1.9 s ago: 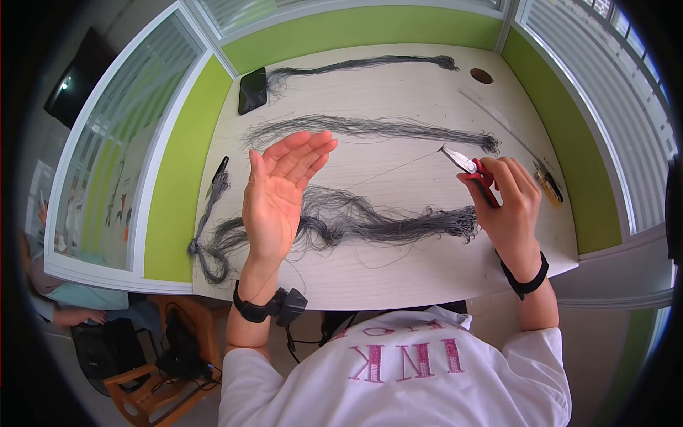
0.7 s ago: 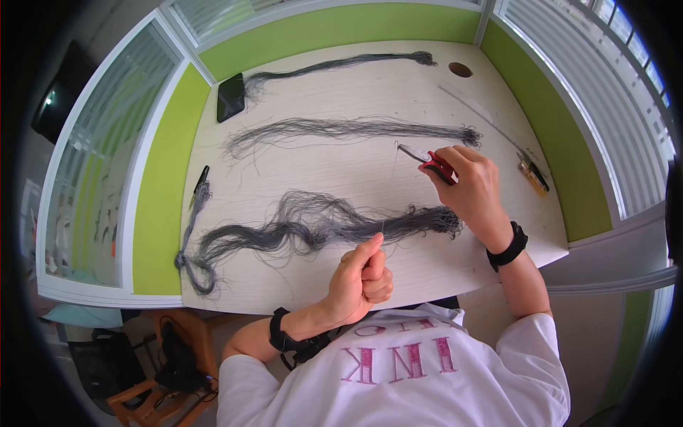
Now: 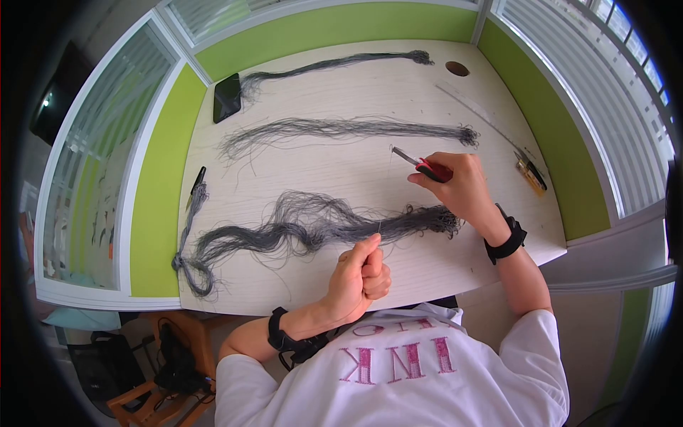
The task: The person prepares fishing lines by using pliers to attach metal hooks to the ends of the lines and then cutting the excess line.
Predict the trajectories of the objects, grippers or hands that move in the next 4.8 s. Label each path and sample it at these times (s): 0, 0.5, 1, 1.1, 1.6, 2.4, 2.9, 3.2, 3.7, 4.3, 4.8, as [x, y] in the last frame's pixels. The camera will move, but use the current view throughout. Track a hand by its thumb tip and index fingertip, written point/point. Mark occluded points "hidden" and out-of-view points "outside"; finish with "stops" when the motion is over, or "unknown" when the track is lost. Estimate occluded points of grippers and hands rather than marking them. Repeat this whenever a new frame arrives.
red-handled pliers: [423, 167] [419, 164] [419, 166] [419, 165] [444, 163] [426, 179] [433, 178] [474, 157] [490, 144] [493, 146] [476, 133]
single fishing line with hook: [381, 220] [379, 218] [381, 220] [381, 219] [374, 226] [387, 218] [383, 217] [393, 209] [366, 128] [370, 128] hidden
left hand: [372, 231]/[353, 275] [369, 229]/[354, 271] [372, 229]/[357, 271] [373, 229]/[357, 271] [361, 236]/[357, 260] [386, 229]/[379, 248] [385, 229]/[378, 238] [366, 230]/[376, 207] [258, 121]/[259, 139] [270, 124]/[268, 125] [266, 125]/[264, 116]
right hand: [414, 174]/[428, 166] [414, 169]/[425, 161] [416, 173]/[425, 168] [415, 173]/[424, 168] [435, 170]/[446, 162] [426, 187]/[434, 180] [430, 185]/[438, 178] [470, 162]/[480, 158] [488, 153]/[496, 146] [493, 160]/[501, 152] [479, 144]/[485, 138]

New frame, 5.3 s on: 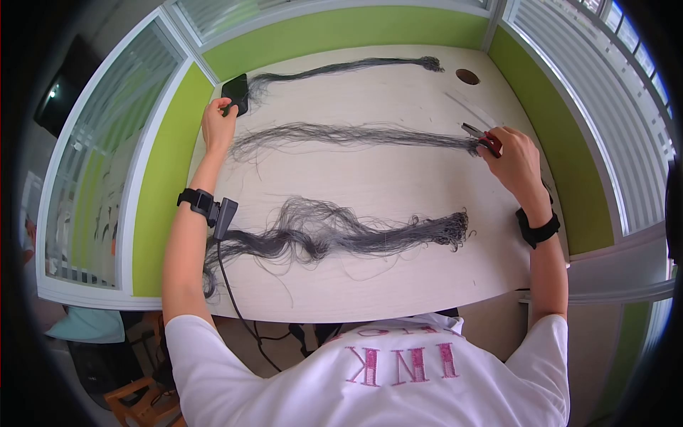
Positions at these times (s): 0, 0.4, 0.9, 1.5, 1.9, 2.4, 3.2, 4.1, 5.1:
red-handled pliers: [483, 139] [493, 134] [491, 135] [492, 142] [489, 212] [466, 256] [468, 263] [462, 265] [440, 255]
single fishing line with hook: hidden hidden hidden hidden hidden hidden [382, 231] [395, 228] [394, 250]
left hand: [235, 105]/[228, 101] [246, 89]/[217, 90] [249, 87]/[216, 87] outside [337, 410]/[334, 402] [374, 222]/[375, 213] [365, 220]/[378, 222] [367, 227]/[381, 211] [386, 256]/[393, 249]
right hand: [484, 152]/[491, 146] [486, 141]/[495, 134] [486, 145]/[495, 136] [484, 152]/[493, 143] [485, 223]/[491, 208] [475, 268]/[473, 252] [480, 269]/[479, 260] [474, 272]/[466, 258] [459, 253]/[456, 241]

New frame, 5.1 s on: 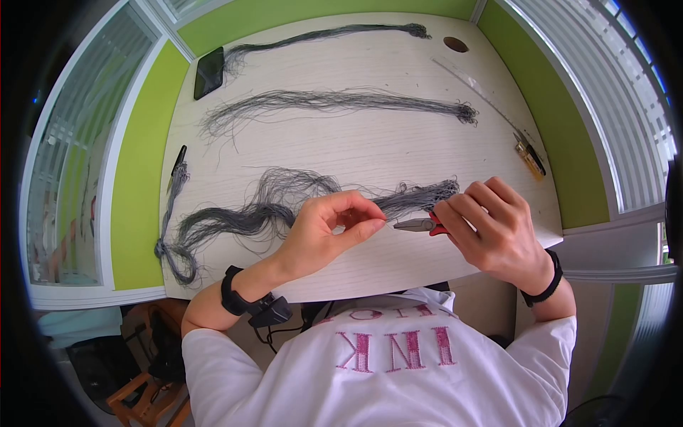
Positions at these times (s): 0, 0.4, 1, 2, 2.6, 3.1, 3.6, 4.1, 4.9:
red-handled pliers: [433, 224] [435, 221] [419, 215] [417, 215] [508, 162] hidden [637, 102] [442, 145] [394, 175]
single fishing line with hook: [382, 220] [372, 214] [371, 216] [372, 215] [412, 182] [482, 143] [445, 133] [386, 195] [305, 255]
left hand: [374, 227]/[381, 219] [363, 218]/[366, 214] [363, 218]/[367, 216] [366, 217]/[367, 216] [393, 222]/[401, 178] [384, 188]/[383, 185] [213, 298]/[243, 328] [170, 248]/[211, 250] outside
right hand: [453, 223]/[450, 209] [441, 227]/[443, 210] [429, 224]/[429, 205] [423, 227]/[427, 209] [507, 168]/[523, 152] [652, 140]/[660, 132] [624, 104]/[630, 94] [432, 159]/[445, 143] [395, 184]/[403, 167]

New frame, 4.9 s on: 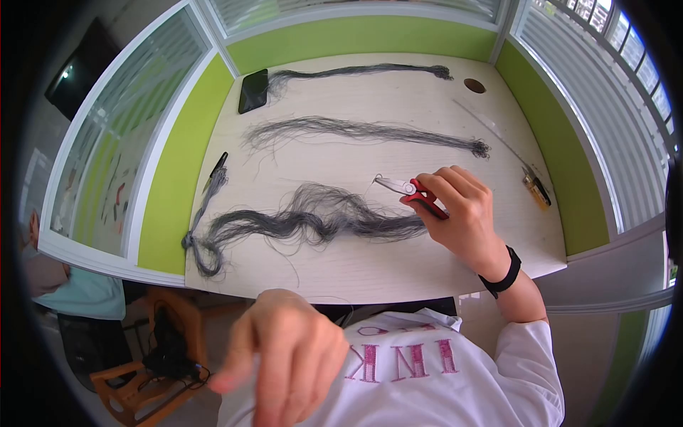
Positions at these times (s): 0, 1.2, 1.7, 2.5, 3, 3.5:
single fishing line with hook: [347, 230] [379, 214] stops
left hand: [207, 388]/outside [371, 219]/[349, 256] [375, 221]/[356, 256] stops

